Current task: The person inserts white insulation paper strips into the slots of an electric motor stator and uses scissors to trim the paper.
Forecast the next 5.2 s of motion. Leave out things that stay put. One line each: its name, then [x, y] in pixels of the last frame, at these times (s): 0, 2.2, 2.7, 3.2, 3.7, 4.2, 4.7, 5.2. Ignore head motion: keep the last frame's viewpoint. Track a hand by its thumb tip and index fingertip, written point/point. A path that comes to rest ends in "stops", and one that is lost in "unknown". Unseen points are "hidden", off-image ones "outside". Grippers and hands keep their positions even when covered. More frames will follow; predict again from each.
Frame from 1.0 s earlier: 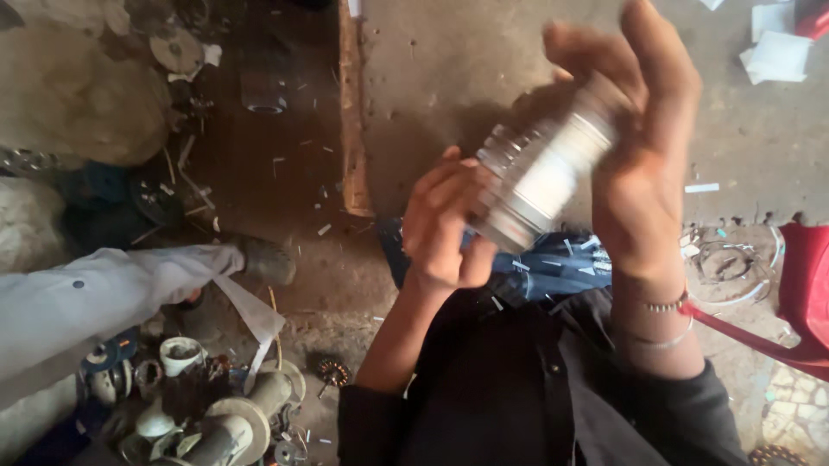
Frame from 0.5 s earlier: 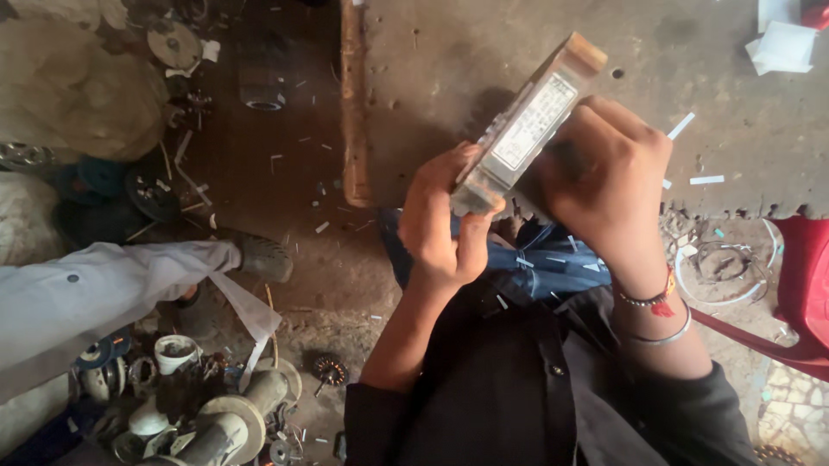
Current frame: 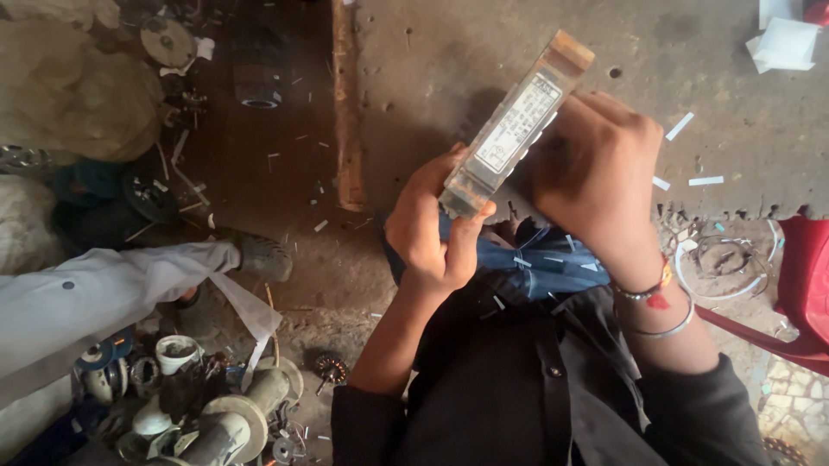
metal motor stator with white label: [517, 127] [622, 140] stops
large metal scissors: hidden outside outside [726, 287] [693, 278] [675, 296] [669, 288] [676, 301]
white insulation paper piece: hidden hidden hidden [825, 36] [763, 160] [754, 196] [747, 183] [721, 176]
left hand: [482, 202]/[459, 169] outside unknown
right hand: [551, 151]/[555, 146] outside outside [709, 365]/[662, 304] [688, 360]/[632, 303] [653, 361]/[621, 314] [606, 338]/[621, 325] [673, 379]/[625, 335]

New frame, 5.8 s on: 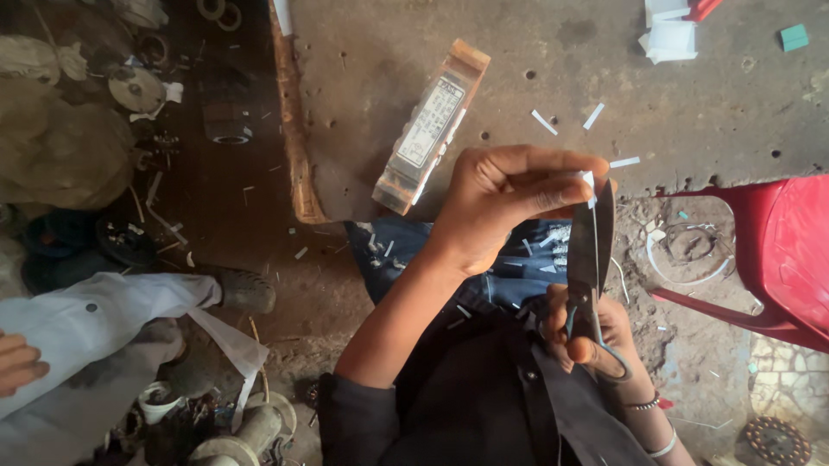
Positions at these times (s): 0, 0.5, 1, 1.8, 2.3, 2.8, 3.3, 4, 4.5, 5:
metal motor stator with white label: [431, 127] [431, 127] [431, 127] [431, 127] [431, 127] [405, 145] [403, 144] [414, 150] [441, 127] [441, 127]
large metal scissors: [586, 287] [585, 285] outside hidden hidden hidden hidden hidden hidden outside
white insulation paper piece: [587, 186] [596, 188] [577, 201] [527, 253] [474, 186] [427, 193] hidden hidden hidden hidden
left hand: [574, 190]/[588, 165] [578, 187]/[594, 171] [563, 212]/[568, 214] [531, 271]/[520, 253] [483, 123]/[457, 53] [404, 147]/[404, 86] [407, 171]/[404, 107] [404, 169]/[413, 101] [510, 161]/[503, 139] [662, 8]/outside
right hand: [583, 354]/[559, 331] [571, 341]/[573, 312] [763, 240]/[781, 228] [546, 262]/[543, 251] [484, 203]/[503, 188] [448, 196]/[443, 189] [444, 190]/[449, 182] [444, 180]/[455, 173] unknown

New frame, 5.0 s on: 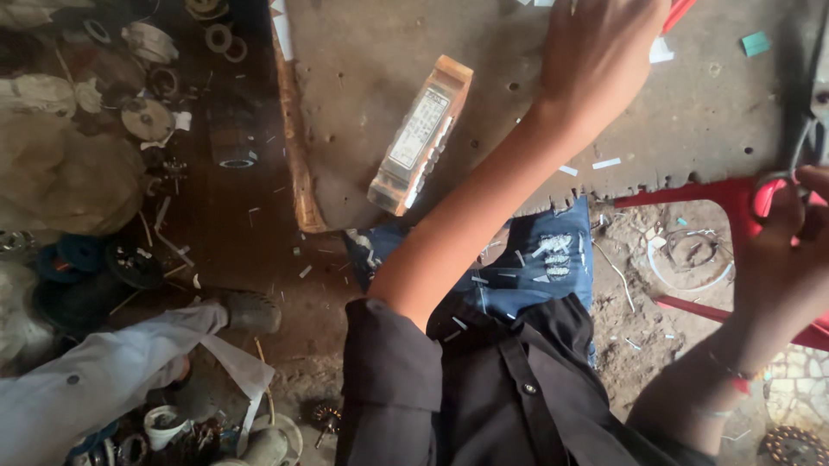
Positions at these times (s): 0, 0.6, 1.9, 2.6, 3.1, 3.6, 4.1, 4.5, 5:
large metal scissors: [816, 110] [736, 209] [569, 280] [596, 277] [573, 274] [565, 279] [563, 272] [564, 278] [589, 280]
left hand: [625, 21]/outside [635, 10]/outside [546, 178]/[553, 159] [563, 161]/[551, 147] [534, 158]/[552, 143] [538, 173]/[545, 153] [538, 171]/[543, 153] [541, 174]/[546, 158] [544, 168]/[558, 147]
right hand: [780, 205]/[794, 181] [658, 238]/[680, 233] [577, 345]/[551, 318] [573, 337]/[566, 307] [582, 341]/[551, 319] [570, 345]/[550, 323] [562, 335]/[547, 313] [566, 343]/[549, 317] [577, 313]/[582, 288]

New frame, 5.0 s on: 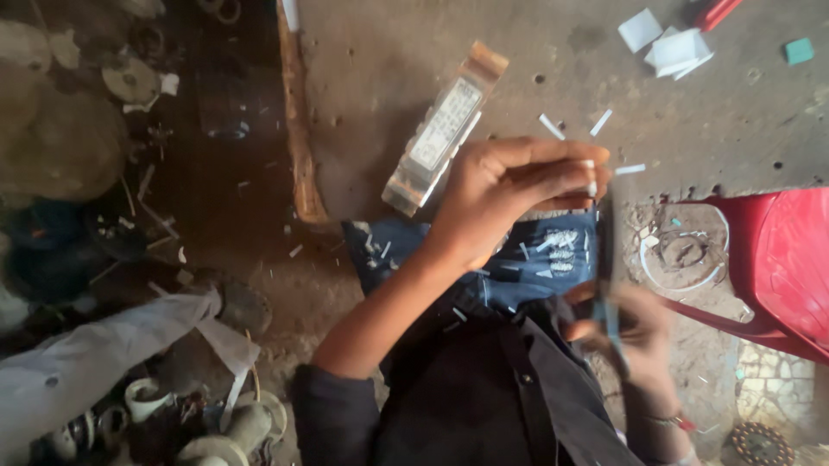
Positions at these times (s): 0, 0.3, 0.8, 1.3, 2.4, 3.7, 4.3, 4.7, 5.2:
metal motor stator with white label: [446, 128] [446, 128] [446, 128] [446, 128] [428, 149] [442, 140] stops
large metal scissors: [606, 291] [673, 238] outside hidden hidden hidden hidden hidden hidden
white insulation paper piece: [591, 177] [595, 189] [590, 221] [575, 240] [440, 211] hidden hidden hidden hidden
left hand: [578, 172]/[595, 150] [566, 194]/[570, 181] [570, 252]/[572, 224] [559, 264]/[569, 247] [426, 158]/[423, 113] [458, 157]/[451, 105] [461, 148]/[454, 95] [453, 156]/[448, 104] [463, 137]/[460, 99]

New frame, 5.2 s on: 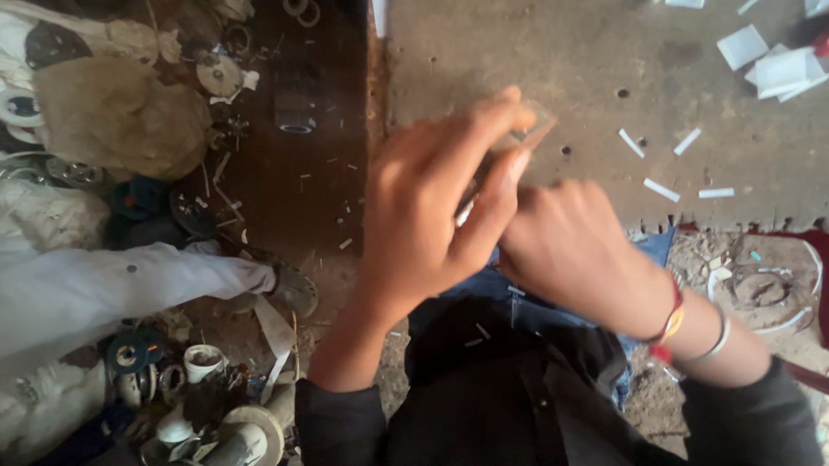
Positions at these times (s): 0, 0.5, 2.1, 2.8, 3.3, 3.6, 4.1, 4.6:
large metal scissors: hidden hidden hidden [738, 306] [660, 342] [657, 339] [676, 345] [654, 332]
white insulation paper piece: hidden hidden hidden [737, 139] [694, 229] [696, 236] [684, 197] [672, 208]
left hand: [516, 160]/[517, 123] [545, 145]/[542, 122] [758, 84]/[820, 38] [752, 146]/[753, 126] [681, 225]/[697, 209] [678, 237]/[692, 216] [677, 190]/[676, 169] [658, 206]/[684, 190]
right hand: [505, 241]/[515, 230] [519, 210]/[515, 201] unknown

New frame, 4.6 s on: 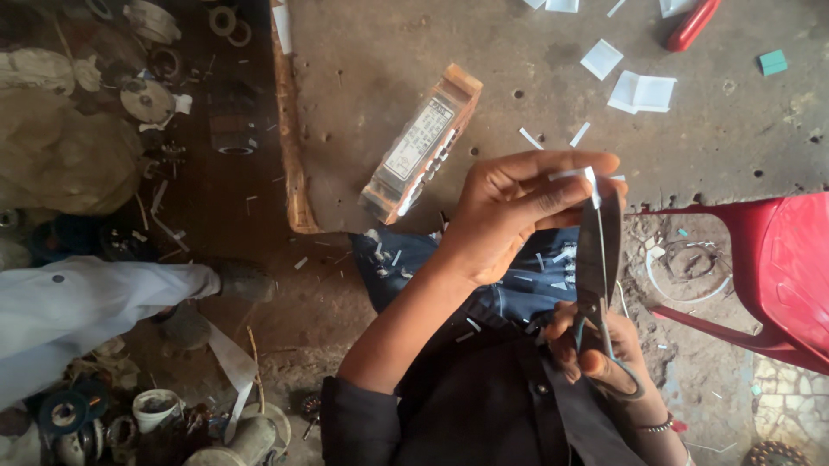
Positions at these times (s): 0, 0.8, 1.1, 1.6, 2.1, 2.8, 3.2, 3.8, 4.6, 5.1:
metal motor stator with white label: [421, 144] [421, 144] [421, 144] [421, 144] [421, 144] [421, 144] [421, 144] [409, 130] [406, 134] [399, 137]
large metal scissors: [593, 300] [589, 293] [786, 210] [796, 88] hidden hidden hidden hidden hidden hidden
white insulation paper piece: [589, 183] [591, 186] [557, 178] [567, 235] [547, 250] [508, 256] [441, 188] [436, 196] [443, 179] [436, 179]
left hand: [577, 183]/[596, 165] [580, 189]/[599, 170] [551, 183]/[561, 170] [558, 241]/[558, 246] [527, 266]/[535, 231] [508, 269]/[498, 255] [360, 223]/[363, 163] [372, 214]/[396, 146] [369, 218]/[393, 148] [358, 228]/[375, 143]
right hand: [594, 364]/[554, 332] [556, 344]/[559, 327] [755, 247]/[790, 207] [669, 223]/[667, 208] [563, 247]/[567, 240] [525, 280]/[524, 256] [454, 191]/[454, 183] [443, 196]/[443, 192] [447, 181]/[463, 178] [450, 181]/[470, 182]

